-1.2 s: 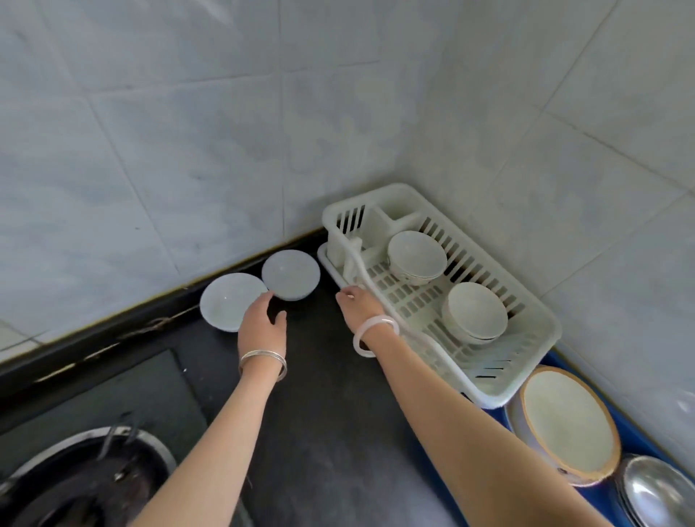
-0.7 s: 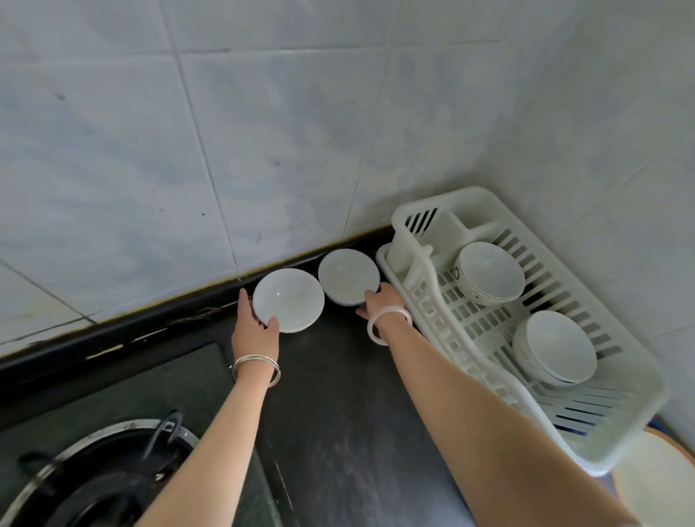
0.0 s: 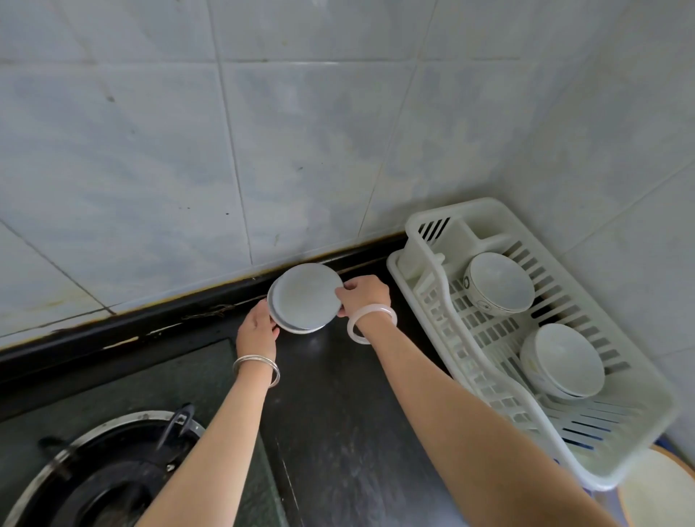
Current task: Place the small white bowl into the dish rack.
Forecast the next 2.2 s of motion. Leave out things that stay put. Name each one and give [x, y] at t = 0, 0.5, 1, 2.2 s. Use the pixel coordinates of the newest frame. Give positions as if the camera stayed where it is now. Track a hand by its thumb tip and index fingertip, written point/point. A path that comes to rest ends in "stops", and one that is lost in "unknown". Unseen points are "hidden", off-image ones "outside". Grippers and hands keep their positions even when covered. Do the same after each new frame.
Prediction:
small white bowl: [307, 294] [302, 295] [416, 268] [508, 338]
small white bowl: [298, 306] [301, 306] [412, 279] [501, 343]
left hand: [263, 303]/[267, 296] [274, 306]/[274, 292] [376, 269]/[380, 254] [466, 320]/[463, 314]
right hand: [343, 290]/[337, 297] [330, 294]/[330, 286] [445, 273]/[443, 264] [516, 360]/[520, 363]

